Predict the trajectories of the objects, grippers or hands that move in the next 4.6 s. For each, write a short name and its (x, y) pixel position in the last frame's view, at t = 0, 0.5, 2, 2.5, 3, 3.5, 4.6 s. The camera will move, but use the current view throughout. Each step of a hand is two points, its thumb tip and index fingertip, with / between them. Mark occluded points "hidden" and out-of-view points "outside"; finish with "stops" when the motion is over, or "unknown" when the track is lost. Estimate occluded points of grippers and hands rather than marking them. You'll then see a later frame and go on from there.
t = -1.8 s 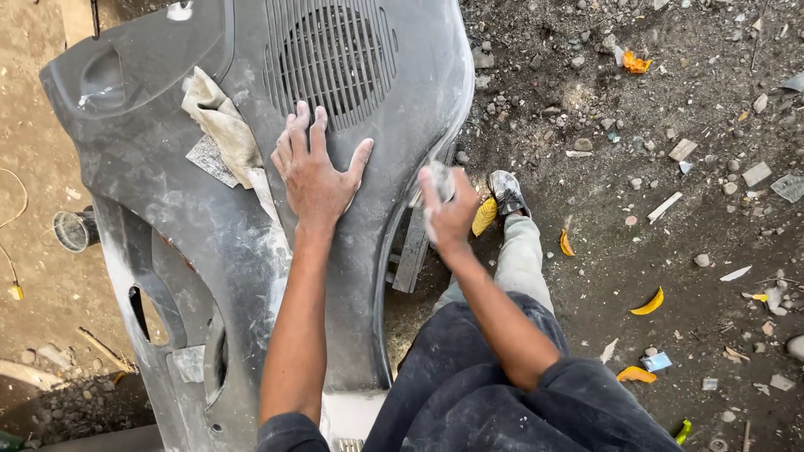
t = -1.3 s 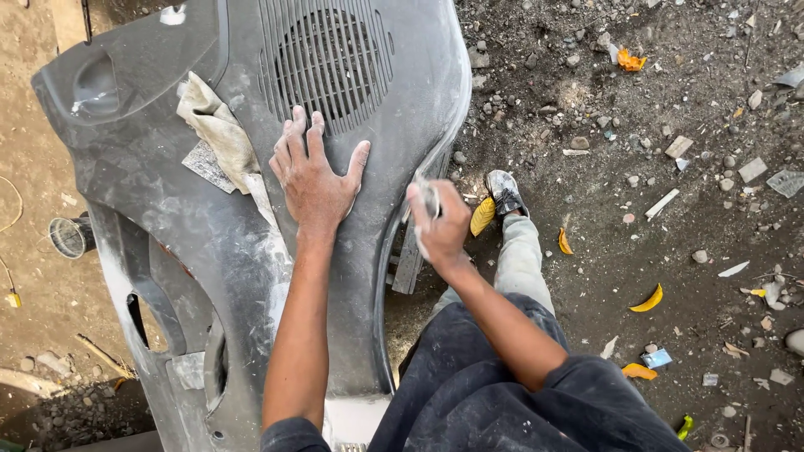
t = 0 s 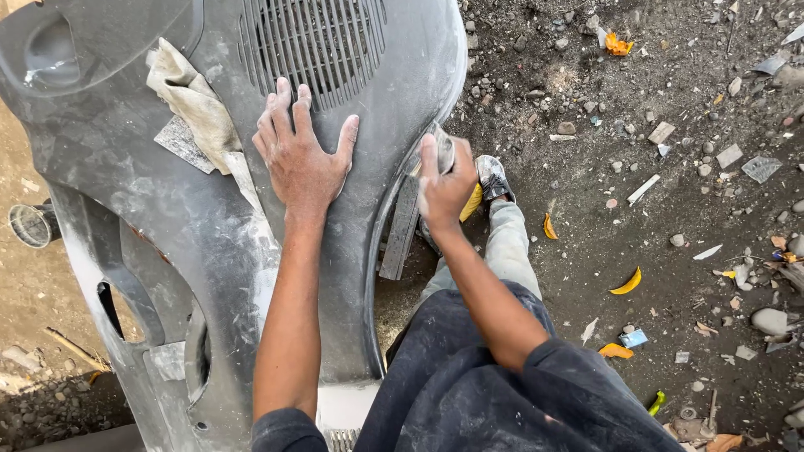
folded dusty sandpaper: (440, 151) (431, 162) (444, 149) (429, 166) (408, 196) (407, 210) (434, 183)
left hand: (354, 121)/(302, 89) (351, 128)/(302, 100) (346, 136)/(301, 108) (345, 137)/(302, 111) (342, 140)/(299, 114) (344, 150)/(303, 122) (335, 149)/(295, 124)
right hand: (425, 146)/(425, 158) (419, 152)/(421, 155) (432, 128)/(433, 130) (432, 144)/(435, 139) (407, 174)/(409, 174) (406, 186)/(403, 193) (429, 172)/(427, 181)

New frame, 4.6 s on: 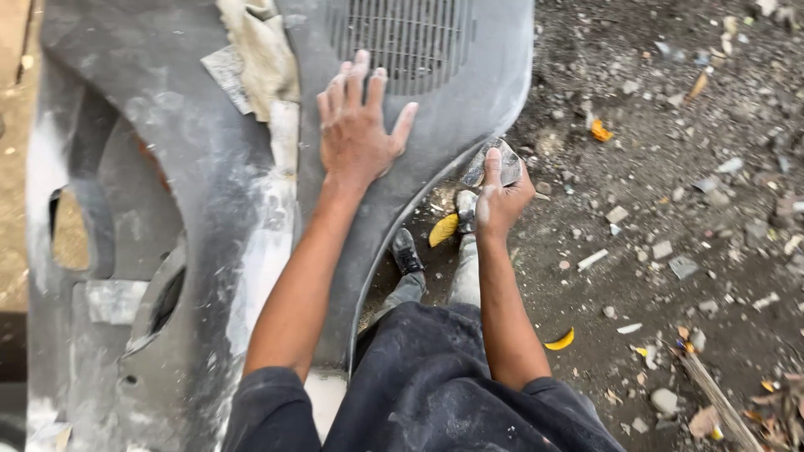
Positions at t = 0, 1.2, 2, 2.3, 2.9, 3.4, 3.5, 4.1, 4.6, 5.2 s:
folded dusty sandpaper: (495, 164) (530, 61) (546, 24) outside (671, 78) outside outside outside (331, 40) (287, 100)
beige cloth rag: (263, 53) (263, 53) (263, 53) (263, 53) (263, 53) (285, 95) (276, 128) (287, 235) (281, 290) (281, 290)
left hand: (410, 107)/(377, 73) (418, 63)/(385, 28) (423, 82)/(389, 35) (429, 101)/(397, 52) (323, 92)/(273, 80) (291, 115)/(275, 106) (273, 146)/(258, 143) (299, 266)/(290, 275) (299, 218)/(305, 230) (297, 224)/(317, 230)
right hand: (494, 152)/(487, 162) (526, 45)/(520, 53) (536, 23)/(536, 36) outside (688, 48)/(660, 46) outside outside outside (327, 65)/(329, 47) (297, 120)/(295, 100)

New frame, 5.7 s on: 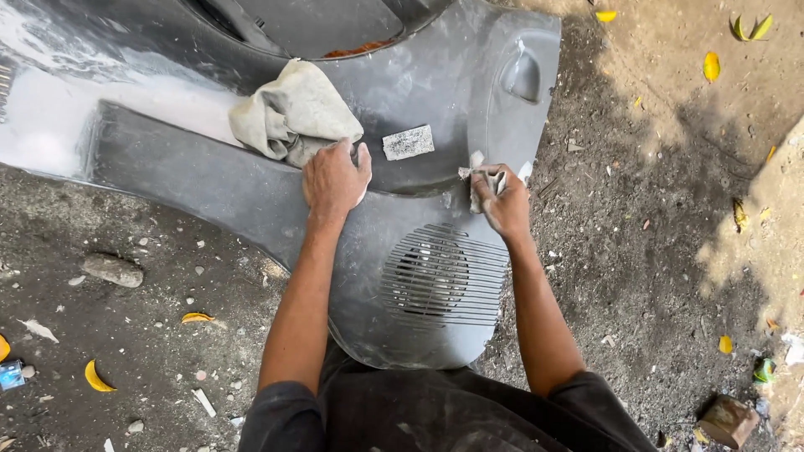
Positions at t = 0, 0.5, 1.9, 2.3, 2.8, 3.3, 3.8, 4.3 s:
folded dusty sandpaper: (484, 183) (479, 153) (482, 179) (478, 163) (476, 172) (477, 182) (480, 190) (494, 189)
left hand: (363, 147)/(351, 148) (367, 143)/(352, 151) (367, 142)/(354, 154) (367, 148)/(353, 156) (365, 153)/(352, 165) stops
right hand: (477, 173)/(480, 178) (466, 164)/(481, 169) (463, 170)/(480, 176) (461, 158)/(480, 162) (459, 160)/(480, 166) (460, 171)/(480, 175) (460, 177)/(478, 176) (485, 180)/(491, 182)

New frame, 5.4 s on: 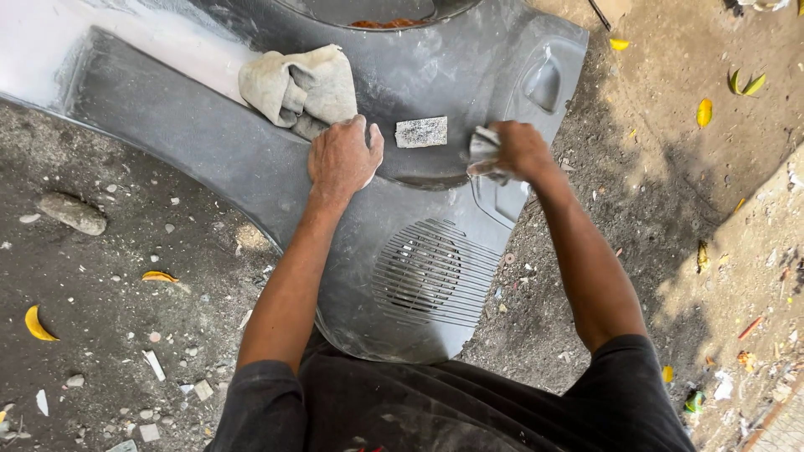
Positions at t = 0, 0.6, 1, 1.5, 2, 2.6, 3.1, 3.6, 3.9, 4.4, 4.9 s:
folded dusty sandpaper: (485, 149) (500, 178) (505, 165) (505, 152) (497, 161) (499, 158) (498, 181) (515, 162) (535, 164) (493, 185) (498, 173)
right hand: (476, 166)/(485, 146) (489, 172)/(495, 179) (494, 157)/(497, 178) (490, 149)/(496, 163) (487, 161)/(498, 160) (486, 152)/(498, 160) (487, 164)/(496, 172) (499, 150)/(508, 152) (522, 157)/(526, 165) (482, 169)/(489, 176) (484, 162)/(498, 161)

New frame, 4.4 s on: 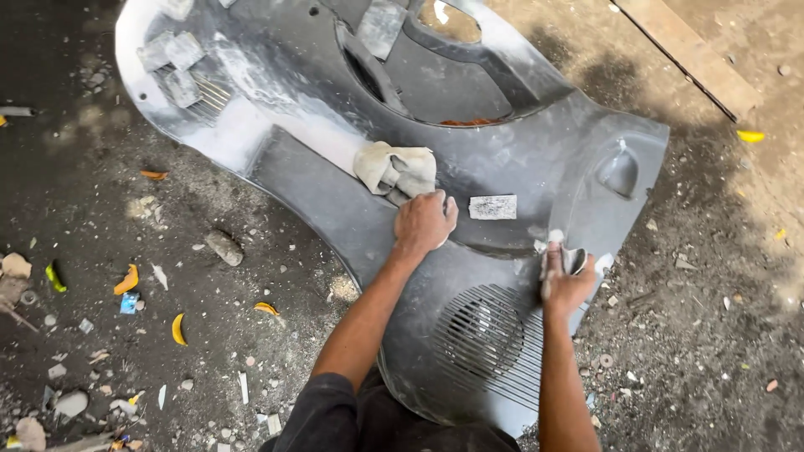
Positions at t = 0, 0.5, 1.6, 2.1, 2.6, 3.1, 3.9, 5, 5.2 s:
folded dusty sandpaper: (564, 261) (570, 250) (555, 236) (561, 238) (570, 254) (572, 237) (624, 243) (555, 242) (548, 254)
left hand: (454, 195)/(441, 203) (455, 198)/(446, 206) (472, 209)/(455, 216) (475, 213)/(456, 221) (476, 211)/(458, 215) (479, 208)/(461, 212) (468, 198)/(452, 207) (475, 201)/(459, 208) (475, 199)/(458, 206)
right hand: (554, 244)/(561, 252) (557, 238)/(572, 239) (560, 256)/(568, 226) (560, 251)/(576, 231) (553, 266)/(571, 241) (561, 257)/(584, 236) (619, 245)/(615, 239) (533, 273)/(571, 238) (529, 288)/(565, 252)

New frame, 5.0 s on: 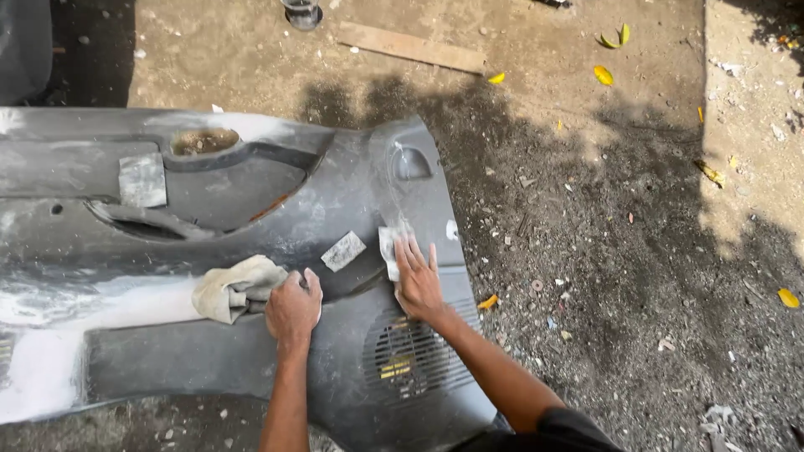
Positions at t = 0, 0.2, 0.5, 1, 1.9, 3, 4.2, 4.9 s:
folded dusty sandpaper: (394, 249) (397, 260) (398, 262) (393, 251) (427, 210) (475, 231) (479, 238) (482, 257)
left hand: (310, 268)/(305, 282) (308, 267)/(303, 281) (308, 269)/(302, 282) (306, 273)/(302, 287) (304, 269)/(300, 284) (424, 227)/(401, 200) (431, 237)/(408, 211) (461, 226)/(456, 228)
right hand: (401, 282)/(401, 238) (407, 295)/(405, 251) (414, 293)/(407, 249) (408, 279)/(404, 234) (442, 223)/(432, 215) (471, 236)/(478, 225) (470, 242)/(475, 238) (472, 264)/(470, 259)

